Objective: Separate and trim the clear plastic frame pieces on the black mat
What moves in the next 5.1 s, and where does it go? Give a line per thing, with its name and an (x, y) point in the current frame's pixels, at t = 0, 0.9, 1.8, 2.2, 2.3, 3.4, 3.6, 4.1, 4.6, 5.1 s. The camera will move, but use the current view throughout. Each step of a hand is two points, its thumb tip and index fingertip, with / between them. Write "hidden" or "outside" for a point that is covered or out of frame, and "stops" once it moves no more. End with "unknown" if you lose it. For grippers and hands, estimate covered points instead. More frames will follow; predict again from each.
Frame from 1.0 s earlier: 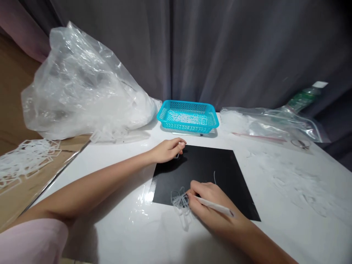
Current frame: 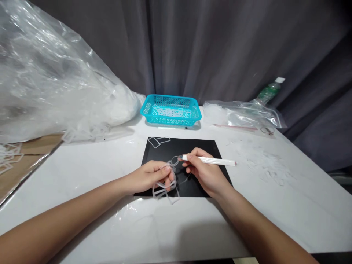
white craft knife: (208, 160) (209, 161) (202, 166) (221, 168) (224, 171) (204, 190) (202, 177) (206, 175) (203, 176) (205, 177)
tangled clear plastic frames and trim: (167, 183) (162, 162) (165, 181) (169, 169) (171, 158) (171, 167) (163, 156) (183, 175) (180, 177) (178, 177)
clear rectangular plastic frame: hidden hidden hidden hidden hidden hidden hidden (118, 127) (160, 159) (142, 166)
left hand: (175, 167)/(171, 183) (163, 165)/(166, 163) (165, 187)/(165, 191) (157, 178)/(169, 174) (156, 173)/(168, 173) (168, 164)/(170, 167) (147, 139)/(148, 142) (115, 119)/(114, 127) (143, 136)/(169, 144) (132, 138)/(157, 135)
right hand: (186, 153)/(192, 161) (186, 158)/(191, 164) (180, 165)/(188, 170) (195, 153)/(197, 161) (198, 153)/(199, 161) (182, 169)/(181, 172) (187, 162)/(187, 168) (191, 161)/(190, 169) (188, 161)/(187, 167) (186, 163)/(187, 169)

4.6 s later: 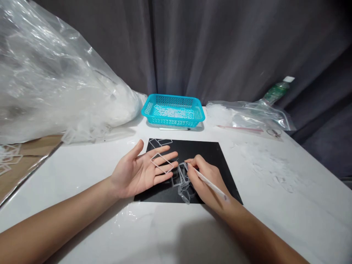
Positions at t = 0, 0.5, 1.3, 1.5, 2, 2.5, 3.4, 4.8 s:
white craft knife: (208, 182) (210, 184) (207, 184) (213, 183) (200, 179) (209, 174) (206, 180) (203, 183)
tangled clear plastic frames and trim: (183, 183) (181, 182) (181, 183) (180, 184) (166, 198) (173, 191) (165, 195) (177, 186)
clear rectangular plastic frame: (162, 164) (144, 170) (127, 170) (127, 166) (159, 145) (155, 146) stops
left hand: (144, 139)/(172, 148) (133, 141)/(159, 137) (127, 135)/(164, 135) (129, 132)/(163, 136) (158, 134)/(164, 135) (169, 177)/(161, 186) (168, 179)/(160, 185) (133, 129)/(132, 131)
right hand: (191, 166)/(190, 172) (190, 167)/(190, 174) (187, 168)/(188, 175) (185, 169)/(189, 177) (181, 175)/(190, 182) (188, 167)/(194, 174) (180, 177)/(186, 183) (187, 174)/(192, 181)

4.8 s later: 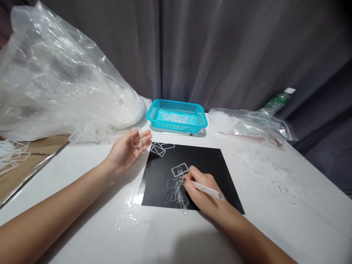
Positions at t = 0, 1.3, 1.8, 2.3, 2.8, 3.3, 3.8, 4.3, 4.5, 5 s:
white craft knife: (205, 189) (206, 186) (218, 193) (223, 193) (222, 164) (258, 159) (224, 194) (220, 197) (218, 196) (213, 182)
tangled clear plastic frames and trim: (178, 191) (176, 194) (176, 193) (178, 195) (190, 181) (164, 174) (168, 179) (174, 180) (168, 178) (170, 180)
clear rectangular plastic frame: (137, 137) (148, 158) (153, 155) stops
left hand: (138, 132)/(137, 134) (144, 131)/(156, 129) (177, 170)/(182, 178) (176, 180)/(177, 174) (163, 155)/(164, 156) (159, 151)/(161, 149) (168, 165)/(171, 162) (171, 165)/(175, 167) (173, 175)/(173, 166) (171, 184)/(178, 170)
right hand: (189, 179)/(194, 187) (182, 184)/(186, 191) (195, 188)/(199, 196) (200, 186)/(201, 192) (222, 157)/(226, 163) (237, 147)/(241, 154) (201, 171)/(184, 171) (182, 178)/(195, 181) (190, 169)/(190, 174) (186, 173)/(185, 180)

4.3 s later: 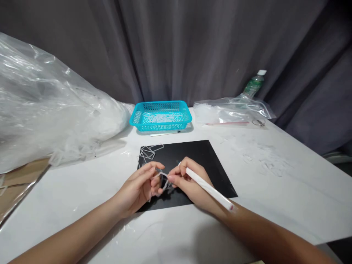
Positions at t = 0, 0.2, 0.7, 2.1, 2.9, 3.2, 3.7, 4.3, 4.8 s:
white craft knife: (208, 188) (205, 188) (200, 175) (206, 162) (195, 180) (195, 180) (197, 175) (172, 224) (182, 212)
tangled clear plastic frames and trim: (163, 181) (157, 180) (159, 182) (176, 165) (199, 150) stops
clear rectangular plastic frame: hidden hidden hidden (118, 154) (151, 176) (135, 178) (122, 179) (147, 190) (160, 181)
left hand: (158, 168)/(163, 168) (161, 177)/(161, 168) (161, 186)/(164, 171) (112, 146)/(102, 141) (134, 149)/(157, 150) (124, 148)/(148, 147) (117, 149)/(151, 145) (138, 161)/(162, 156) (162, 174)/(163, 178)
right hand: (170, 178)/(183, 177) (176, 167)/(178, 172) (172, 172)/(173, 179) (200, 153)/(199, 158) (181, 166)/(178, 170) (181, 167)/(178, 169) (183, 164)/(181, 166) (157, 199)/(153, 192) (165, 185)/(163, 186)

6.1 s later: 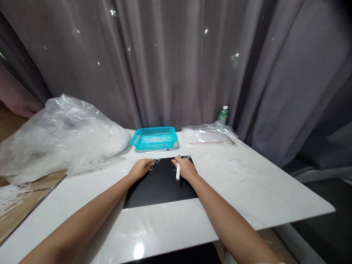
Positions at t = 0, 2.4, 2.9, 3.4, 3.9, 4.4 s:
white craft knife: (178, 171) (139, 188) (138, 187) (143, 183) (148, 178) (147, 179)
cluster of untrimmed clear plastic frames: hidden hidden hidden (133, 179) (136, 186) (137, 178)
right hand: (173, 160)/(175, 164) (135, 183)/(133, 178) (136, 183)/(134, 181) unknown

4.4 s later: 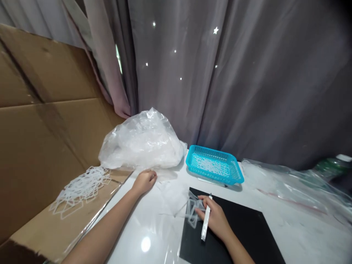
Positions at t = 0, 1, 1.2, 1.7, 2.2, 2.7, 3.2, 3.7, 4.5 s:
white craft knife: (206, 219) (229, 235) (258, 233) outside hidden outside (250, 257) (248, 250) (251, 244)
cluster of untrimmed clear plastic frames: (192, 208) (197, 208) (201, 202) stops
clear rectangular plastic frame: hidden (156, 203) (151, 199) (152, 229) outside outside (245, 241) (245, 241) (235, 229)
left hand: (156, 175)/(157, 174) (153, 193)/(150, 191) (146, 191)/(144, 187) unknown
right hand: (198, 208)/(205, 210) (222, 217)/(222, 219) (249, 215)/(246, 220) outside unknown

